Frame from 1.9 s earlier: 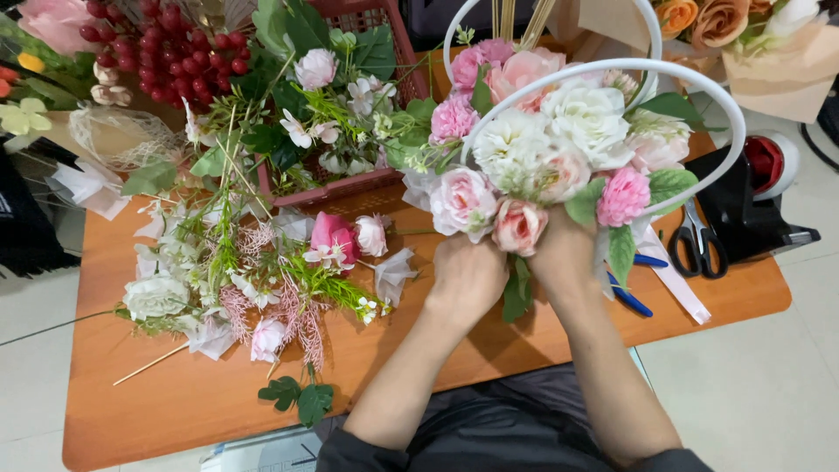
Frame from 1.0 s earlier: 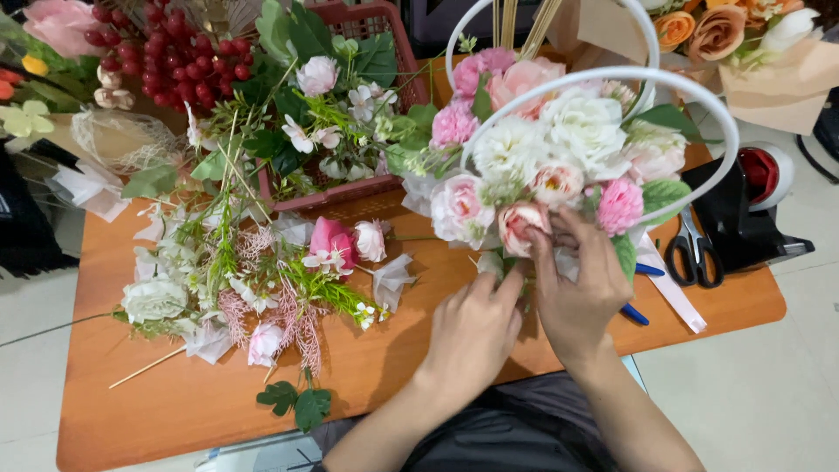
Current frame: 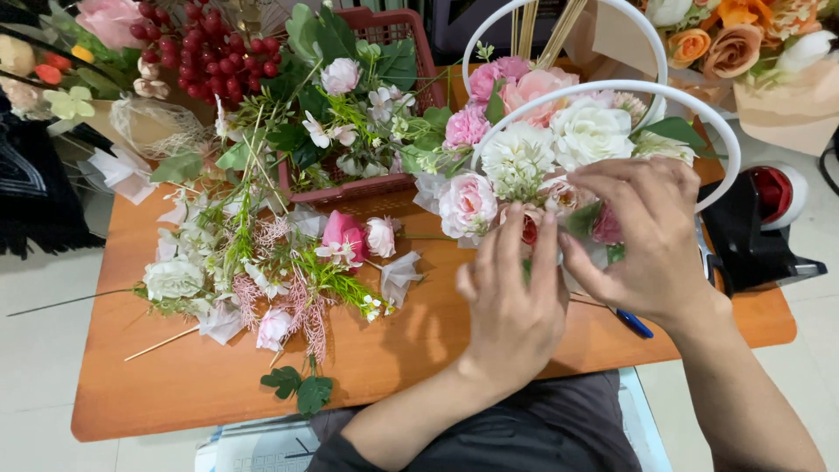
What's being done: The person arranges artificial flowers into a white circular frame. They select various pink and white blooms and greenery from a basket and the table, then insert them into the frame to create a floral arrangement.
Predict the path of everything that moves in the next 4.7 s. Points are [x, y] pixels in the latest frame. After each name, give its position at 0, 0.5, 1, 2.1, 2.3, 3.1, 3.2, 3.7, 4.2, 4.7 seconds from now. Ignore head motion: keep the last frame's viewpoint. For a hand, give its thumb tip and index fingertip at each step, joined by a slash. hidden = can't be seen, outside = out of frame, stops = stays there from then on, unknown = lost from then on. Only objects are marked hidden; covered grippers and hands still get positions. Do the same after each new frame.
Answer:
coral pink peony: [530, 228] [530, 245] stops
green veined leaf: [580, 218] [580, 218] [580, 218] [580, 218] [580, 218] [608, 170] [619, 177] [643, 214] stops
left hand: [558, 259]/[546, 215] [531, 288]/[503, 243] [451, 247]/[432, 210] [516, 221]/[531, 188] [555, 255]/[570, 213] [551, 255]/[556, 227] [552, 257]/[560, 229] [556, 261]/[556, 230] [553, 260]/[553, 226] [557, 249]/[552, 229]
right hand: [560, 228]/[570, 182] [511, 199]/[490, 192] [553, 192]/[523, 148] [643, 272]/[689, 266] [631, 273]/[632, 258] [590, 200]/[591, 197] [611, 211]/[600, 210] [545, 274]/[557, 204] [572, 300]/[598, 249] [519, 280]/[560, 205]

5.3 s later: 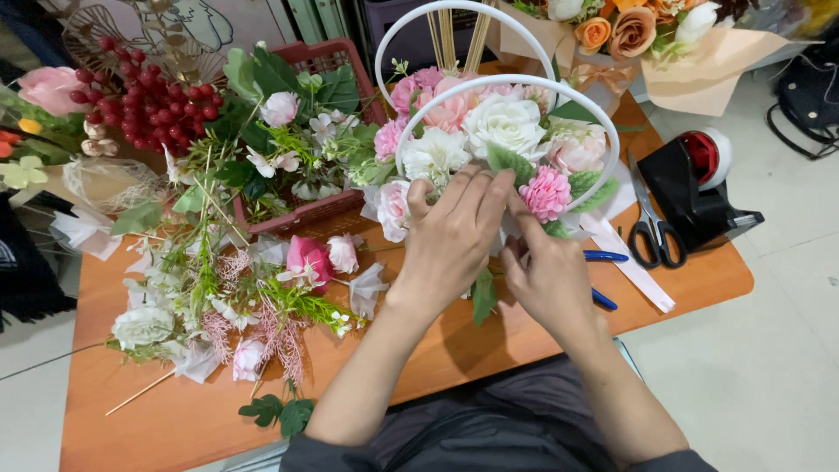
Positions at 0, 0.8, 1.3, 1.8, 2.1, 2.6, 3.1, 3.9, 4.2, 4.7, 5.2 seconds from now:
white peony with leafy stem: [481, 294] [481, 294] [481, 294] [481, 294] [481, 294] [481, 294] [481, 294] [469, 331] [708, 391] [734, 295] [571, 254]
pale blush peony stem: [342, 253] [342, 253] [342, 253] [342, 253] [342, 253] [353, 241] [313, 294] [358, 305] [414, 281] [432, 324] [448, 361]
left hand: [475, 199]/[509, 174] [449, 304]/[464, 290] [412, 282]/[412, 267] [387, 249]/[385, 227] [349, 280]/[335, 258] [343, 263]/[343, 256] [311, 333]/[322, 336] [349, 355]/[365, 349] [381, 310]/[390, 313] [486, 306]/[503, 282] [486, 281]/[496, 272]
right hand: [512, 242]/[507, 216] [540, 262]/[533, 237] [533, 272]/[522, 274] [540, 273]/[556, 230] [558, 275]/[590, 234] [554, 318]/[571, 303] [505, 321]/[508, 306] [543, 313]/[536, 311] [616, 314]/[619, 315] [576, 226]/[585, 235] [536, 208]/[540, 202]

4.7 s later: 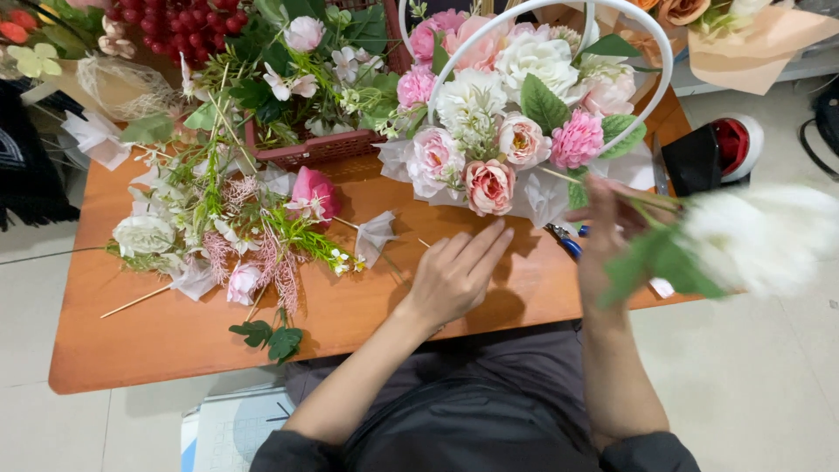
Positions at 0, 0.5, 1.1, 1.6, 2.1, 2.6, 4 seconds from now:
white peony with leafy stem: [747, 243] [582, 209] [646, 268] [504, 288] [464, 228] stops
pale blush peony stem: [429, 277] [439, 317] [439, 317] [439, 317] [439, 317] [427, 325] [667, 240]
left hand: [487, 255]/[508, 234] [489, 239]/[500, 230] [518, 232]/[531, 207] [284, 296]/[287, 283] [274, 299]/[275, 287] [381, 283]/[401, 261] [547, 235]/[538, 185]
right hand: [591, 183]/[599, 193] [554, 160]/[558, 157] [585, 214]/[596, 191] [561, 257]/[538, 262] [456, 275]/[440, 285] [412, 298]/[410, 305] [706, 290]/[672, 190]

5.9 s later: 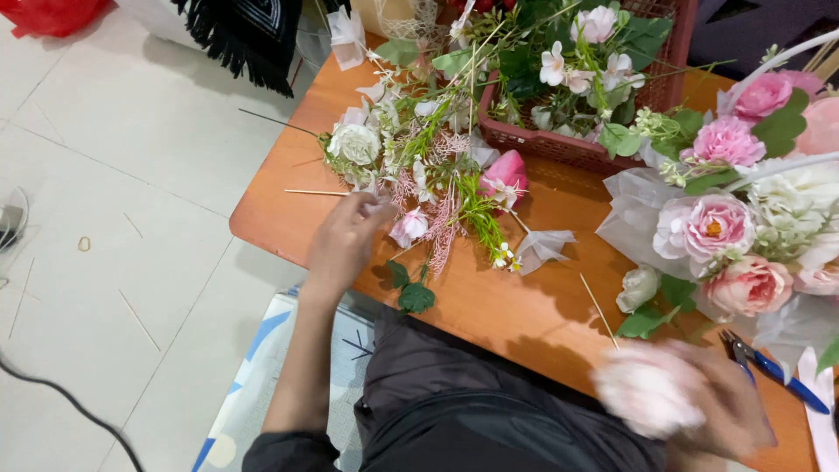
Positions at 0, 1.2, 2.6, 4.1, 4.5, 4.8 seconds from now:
pale blush peony stem: [649, 389] [573, 315] [528, 289] stops
light pink peony stem: [409, 227] [575, 267] [395, 216] [399, 222] stops
twin white rose stem: [556, 123] [556, 123] [556, 123] [573, 77] [565, 37] [574, 77]
pink carnation sprig with buds: hidden hidden hidden [597, 73] [573, 84] [599, 109]
left hand: [364, 222]/[393, 208] [591, 261]/[579, 266] [373, 203]/[392, 193] stops
right hand: [658, 408]/[633, 384] [584, 296]/[587, 290] [578, 134]/[582, 108] [633, 34]/[643, 31] outside/[684, 7] [619, 14]/[606, 30]

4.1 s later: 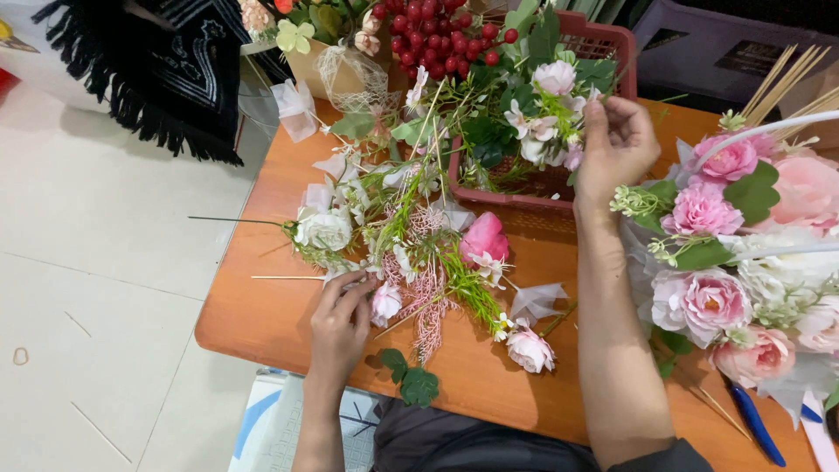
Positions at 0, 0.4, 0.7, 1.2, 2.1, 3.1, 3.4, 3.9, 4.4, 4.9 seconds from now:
twin white rose stem: [541, 144] [536, 126] [552, 167] [476, 272] [466, 333] outside outside outside outside outside
pink carnation sprig with buds: [573, 157] [563, 201] [598, 229] [549, 290] [504, 286] [523, 313] stops
left hand: [360, 293]/[375, 285] [361, 294]/[375, 284] [361, 296]/[374, 286] [477, 264]/[493, 254] [539, 335]/[531, 329] outside outside [757, 417]/[777, 359] [749, 418]/[769, 366] [755, 403]/[767, 349]
right hand: [595, 101]/[604, 99] [645, 90]/[653, 98] [589, 109]/[579, 123] [500, 207]/[482, 214] [553, 260]/[543, 254] [825, 447]/outside outside outside outside outside

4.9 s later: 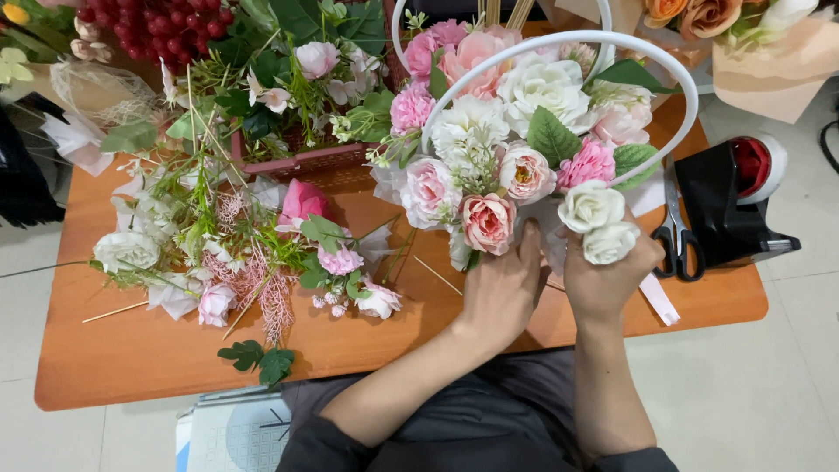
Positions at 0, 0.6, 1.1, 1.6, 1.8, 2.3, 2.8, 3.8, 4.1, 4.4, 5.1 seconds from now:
twin white rose stem: [599, 223] [556, 212] [559, 212] [555, 217] [556, 218] [555, 220] [552, 220] [552, 216] [559, 197] [545, 195] [555, 198]
left hand: [546, 270]/[531, 218] [533, 262]/[529, 222] [537, 259]/[527, 219] [533, 257]/[526, 223] [531, 255]/[525, 223] [532, 227]/[530, 221] [525, 235]/[525, 223] [553, 265]/[534, 224] [543, 264]/[527, 208] [535, 262]/[528, 206] [558, 283]/[537, 227]
right hand: [578, 203]/[583, 227] [558, 199]/[563, 232] [561, 197]/[567, 239] [554, 197]/[557, 228] [551, 196]/[554, 220] [547, 198]/[553, 210] [539, 197]/[545, 206] [556, 212]/[573, 202] [567, 211]/[589, 188] [571, 194]/[578, 168] [574, 206]/[584, 194]

